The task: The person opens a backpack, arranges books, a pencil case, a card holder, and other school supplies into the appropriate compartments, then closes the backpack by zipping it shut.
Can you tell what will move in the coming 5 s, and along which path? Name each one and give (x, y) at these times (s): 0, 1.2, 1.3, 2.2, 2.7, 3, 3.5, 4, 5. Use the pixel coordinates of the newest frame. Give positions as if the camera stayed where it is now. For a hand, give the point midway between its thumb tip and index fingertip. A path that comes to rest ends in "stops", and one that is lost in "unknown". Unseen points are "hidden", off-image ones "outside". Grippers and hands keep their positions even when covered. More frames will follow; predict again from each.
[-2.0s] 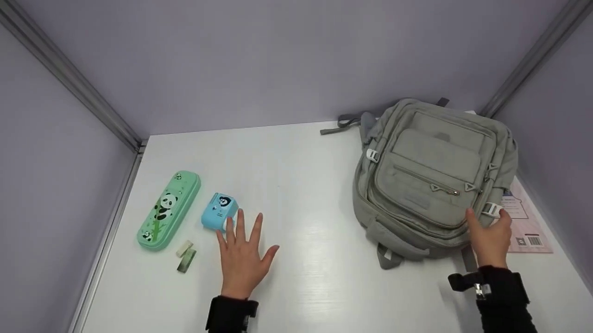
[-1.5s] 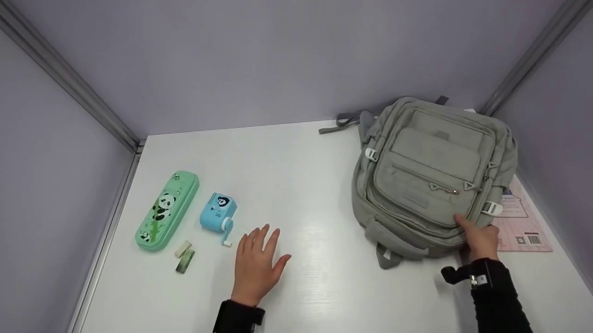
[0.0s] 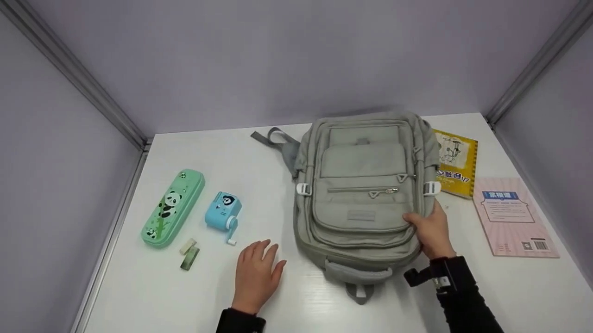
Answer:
gray backpack: (365, 192) (330, 224) stops
left hand: (282, 250) (283, 256) (283, 256) (282, 256) (310, 269) (339, 295) (337, 300) (335, 297) (335, 294)
right hand: (413, 203) (386, 238) (387, 238) (397, 231) (405, 203) (401, 208) (403, 216) (408, 238) (393, 303)

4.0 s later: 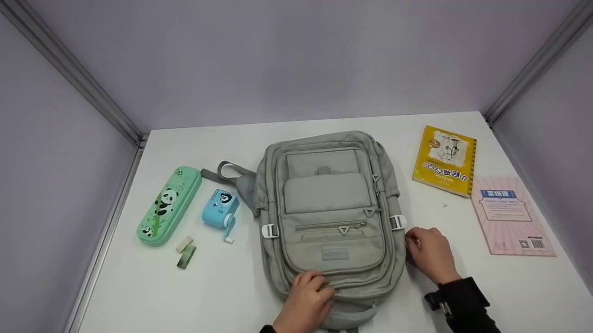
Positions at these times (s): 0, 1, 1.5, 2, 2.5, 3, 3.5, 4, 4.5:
gray backpack: (329, 223) (330, 223) (330, 224) (330, 224) (328, 223) (329, 223) (325, 205) (322, 191) (321, 191)
left hand: (334, 296) (333, 293) (333, 294) (334, 293) (333, 290) (336, 286) (326, 259) (324, 242) (323, 254)
right hand: (406, 236) (392, 301) (391, 313) (347, 312) (326, 301) (340, 292) (335, 261) (333, 242) (335, 254)

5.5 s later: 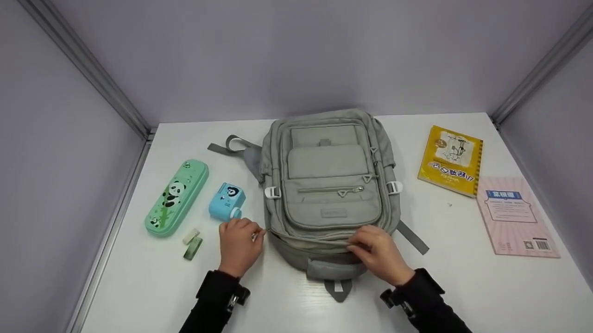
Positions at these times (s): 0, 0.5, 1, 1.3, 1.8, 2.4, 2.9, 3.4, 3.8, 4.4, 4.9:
yellow book: (450, 161) (450, 161) (450, 161) (450, 161) (450, 161) (450, 161) (450, 161) (452, 159) (452, 164) (436, 204) (434, 209)
left hand: (264, 229) (257, 193) (259, 182) (268, 186) (329, 234) (325, 247) stops
right hand: (348, 244) (352, 240) (352, 244) (353, 238) (351, 237) (381, 221) (449, 178) (453, 186) (446, 195) (443, 238) (449, 227)

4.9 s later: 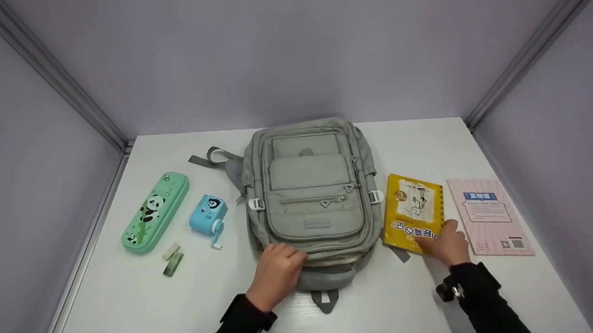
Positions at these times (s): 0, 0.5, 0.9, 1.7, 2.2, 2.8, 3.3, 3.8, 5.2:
yellow book: (413, 215) (414, 216) (417, 213) (365, 216) (329, 219) (324, 215) hidden hidden hidden
left hand: (307, 255) (306, 255) (296, 252) (294, 174) (294, 178) (293, 184) (300, 189) (295, 192) (296, 198)

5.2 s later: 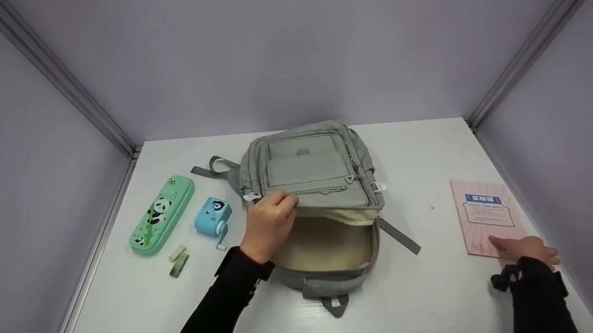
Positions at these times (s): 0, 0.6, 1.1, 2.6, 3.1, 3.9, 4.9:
pink book: (492, 217) (438, 237) (380, 259) hidden hidden hidden hidden
left hand: (295, 199) (295, 197) (294, 196) (297, 208) (296, 211) (302, 262) (243, 211)

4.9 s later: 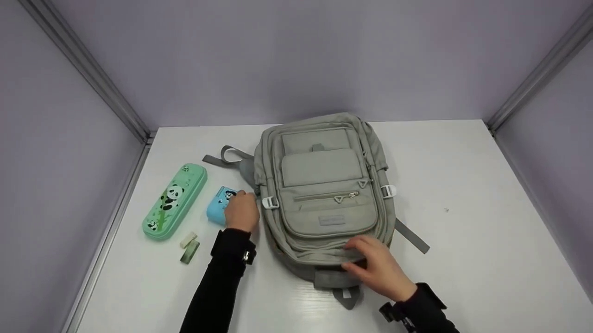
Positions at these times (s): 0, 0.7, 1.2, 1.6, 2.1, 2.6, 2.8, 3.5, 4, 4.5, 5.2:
left hand: (255, 201) (259, 202) (269, 237) (306, 272) (330, 273) (288, 244) (292, 249) (305, 261) (290, 255) (340, 261) (358, 265)
right hand: (346, 253) (345, 258) (344, 250) (343, 250) (344, 254) (330, 270) (317, 275) (338, 269) (397, 247) (395, 247) (396, 238)

